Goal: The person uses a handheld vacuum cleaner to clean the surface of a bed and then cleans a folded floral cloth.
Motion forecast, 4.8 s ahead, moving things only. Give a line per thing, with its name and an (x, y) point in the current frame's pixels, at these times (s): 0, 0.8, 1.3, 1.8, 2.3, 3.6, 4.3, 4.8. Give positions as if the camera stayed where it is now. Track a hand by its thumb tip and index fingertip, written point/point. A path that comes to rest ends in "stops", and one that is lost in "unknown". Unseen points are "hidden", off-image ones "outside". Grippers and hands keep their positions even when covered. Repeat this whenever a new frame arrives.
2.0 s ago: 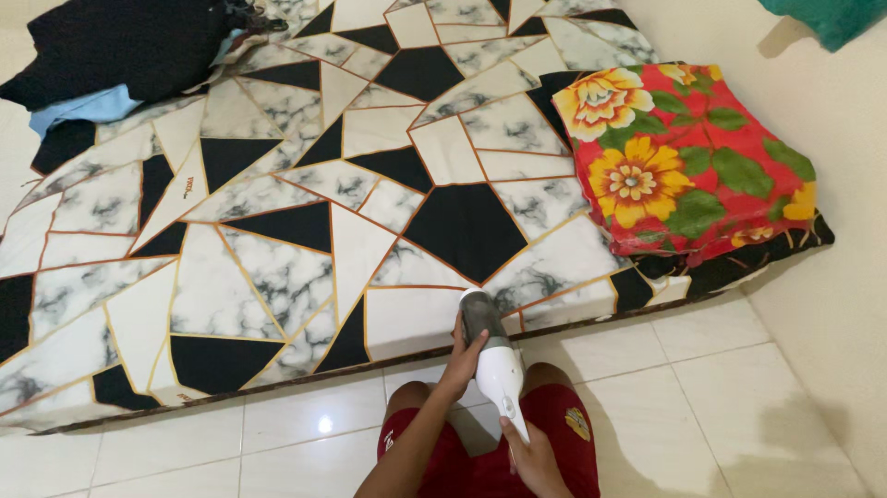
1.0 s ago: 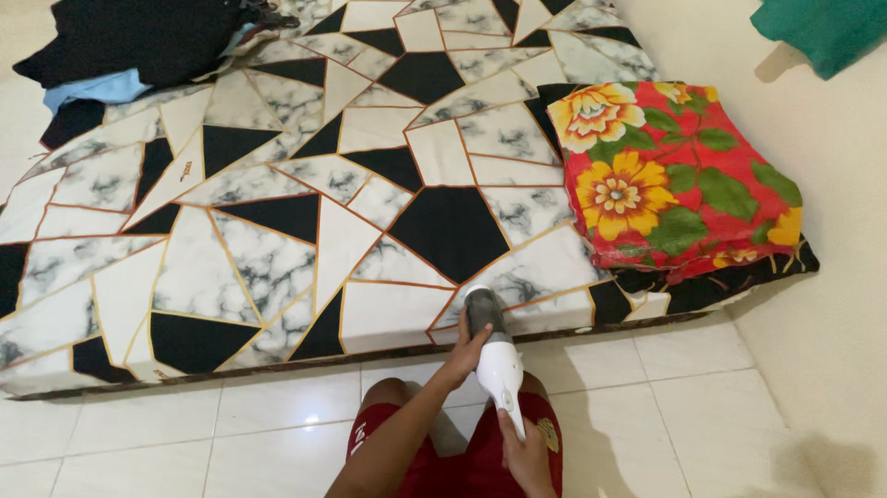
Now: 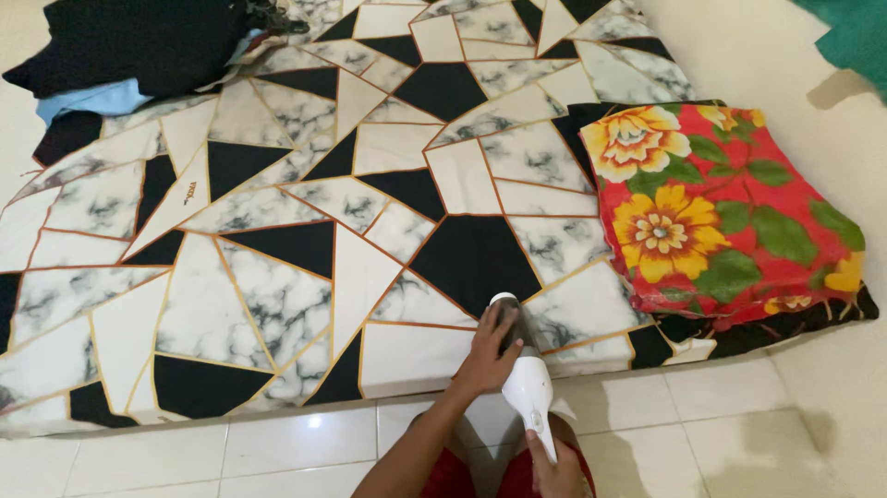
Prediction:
white handheld vacuum cleaner: (525, 373) (517, 345) (513, 321) (508, 294) (502, 263) (488, 218) (482, 182) (476, 161)
left hand: (518, 342)/(511, 309) (513, 314)/(515, 292) (509, 294)/(511, 276) (504, 265)/(506, 248) (499, 238)/(501, 223) (477, 255)/(466, 232) (474, 261)/(467, 237) (473, 271)/(466, 246)
right hand: (531, 435)/(528, 454) (522, 404)/(524, 428) (520, 377)/(523, 403) (516, 346)/(518, 370) (511, 309)/(513, 332) (497, 251)/(498, 275) (490, 210)/(490, 231) (484, 189)/(485, 210)

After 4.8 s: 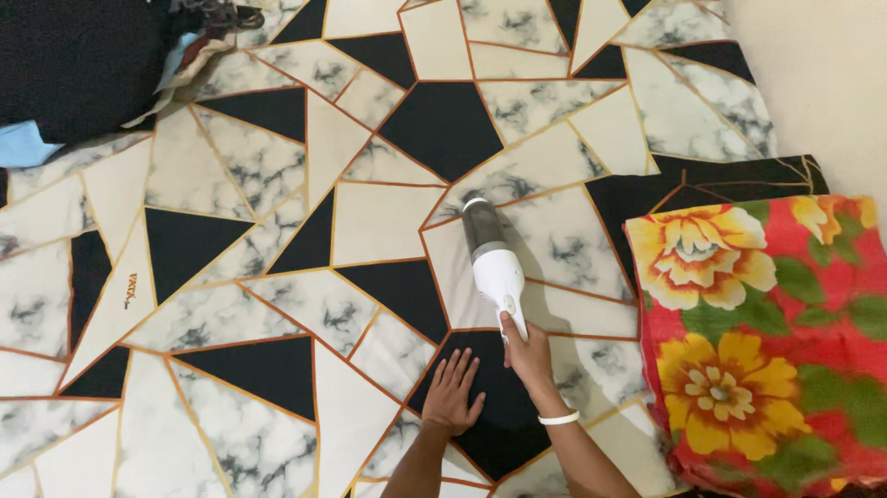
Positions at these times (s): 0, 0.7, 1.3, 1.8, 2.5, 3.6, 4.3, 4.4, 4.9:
white handheld vacuum cleaner: (496, 267) (525, 253) (530, 261) (535, 289) (540, 317) (548, 369) (559, 403) (563, 409) (568, 442)
left hand: (482, 395)/(474, 358) (480, 393)/(473, 358) (479, 396)/(472, 360) (480, 391)/(473, 354) (484, 390)/(475, 354) (491, 430)/(472, 384) (492, 444)/(472, 397) (493, 446)/(472, 398) (496, 451)/(471, 400)
right hand: (505, 315)/(503, 339) (538, 299)/(533, 322) (539, 310)/(537, 338) (544, 338)/(540, 366) (548, 355)/(544, 380) (557, 410)/(552, 429) (570, 448)/(563, 468) (574, 456)/(567, 475) (579, 496)/outside

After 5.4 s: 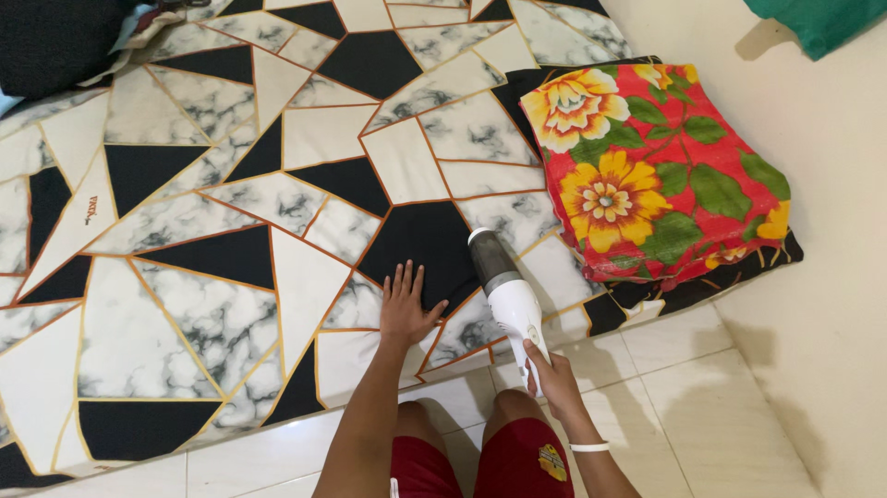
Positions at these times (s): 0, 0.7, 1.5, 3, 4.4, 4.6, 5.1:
white handheld vacuum cleaner: (511, 300) (528, 349) (551, 394) (581, 385) (535, 261) (527, 244) (512, 201)
right hand: (529, 342)/(526, 370) (545, 399)/(543, 426) (573, 449)/(572, 475) (600, 439)/(598, 466) (551, 301)/(552, 328) (541, 281)/(545, 308) (524, 234)/(527, 260)

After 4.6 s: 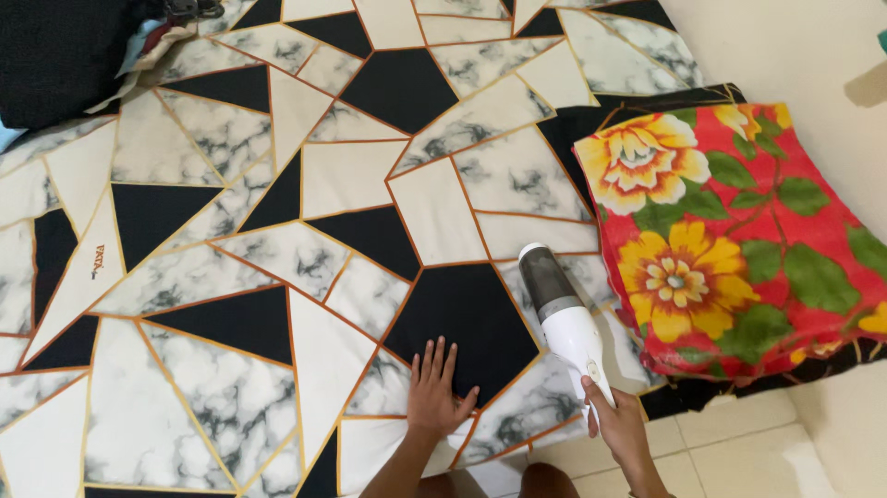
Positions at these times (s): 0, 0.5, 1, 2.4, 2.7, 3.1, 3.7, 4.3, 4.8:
white handheld vacuum cleaner: (570, 329) (553, 274) (535, 224) (514, 161) (525, 161) (531, 164) (538, 181) (552, 219) (572, 248)
left hand: (475, 388)/(451, 343) (472, 387)/(450, 343) (472, 395)/(449, 352) (472, 400)/(450, 363) (472, 398)/(451, 359) (466, 403)/(445, 361) (464, 398)/(444, 353) (468, 389)/(446, 347) (469, 384)/(447, 342)
right hand: (586, 381)/(587, 409) (567, 320)/(568, 348) (548, 265)/(551, 292) (527, 194)/(531, 222) (539, 194)/(544, 223) (546, 194)/(550, 223) (549, 217)/(552, 244) (561, 257)/(566, 284) (583, 285)/(584, 313)

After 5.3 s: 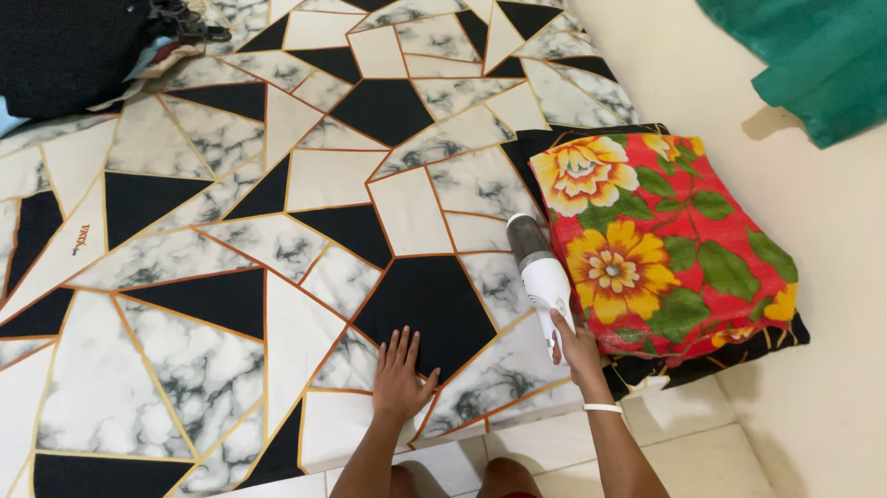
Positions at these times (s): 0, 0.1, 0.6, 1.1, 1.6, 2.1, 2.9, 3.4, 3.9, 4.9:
white handheld vacuum cleaner: (543, 278) (545, 285) (556, 325) (569, 357) (580, 387) (580, 416) (560, 426) (378, 403) (305, 362) (245, 324)
left hand: (436, 369)/(415, 332) (435, 373)/(413, 335) (437, 397)/(411, 358) (441, 404)/(413, 366) (439, 412)/(411, 373) (435, 421)/(407, 384) (437, 429)/(405, 392) (298, 395)/(337, 371) (235, 355)/(259, 340) (192, 312)/(192, 333)
right hand: (554, 312)/(553, 340) (556, 320)/(555, 347) (567, 363)/(565, 391) (581, 397)/(579, 427) (592, 433)/(588, 462) (593, 463)/(590, 493) (566, 476)/(566, 468) (435, 437)/(435, 459) (355, 369)/(354, 376) (299, 312)/(309, 304)

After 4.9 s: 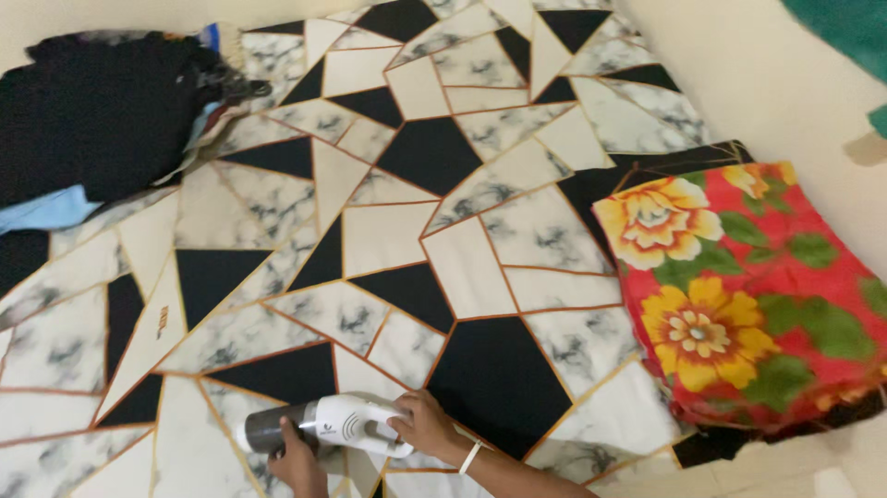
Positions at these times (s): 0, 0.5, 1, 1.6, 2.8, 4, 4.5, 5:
white handheld vacuum cleaner: (330, 422) (310, 417) (318, 406) stops
folded red floral cloth: (739, 293) (739, 293) (739, 293) (739, 293) (698, 270) (492, 399) (483, 405) (479, 413)
left hand: (280, 416)/(280, 430) (304, 406)/(292, 434) (390, 398)/(346, 433) (448, 400)/(367, 451) (564, 360)/(537, 344) (459, 387)/(482, 377) (412, 427)/(426, 407) (389, 459)/(395, 425)
right hand: (389, 422)/(397, 409) outside (812, 430)/(796, 416) (759, 326)/(746, 319) (782, 314)/(787, 313) (609, 468)/(593, 438) unknown

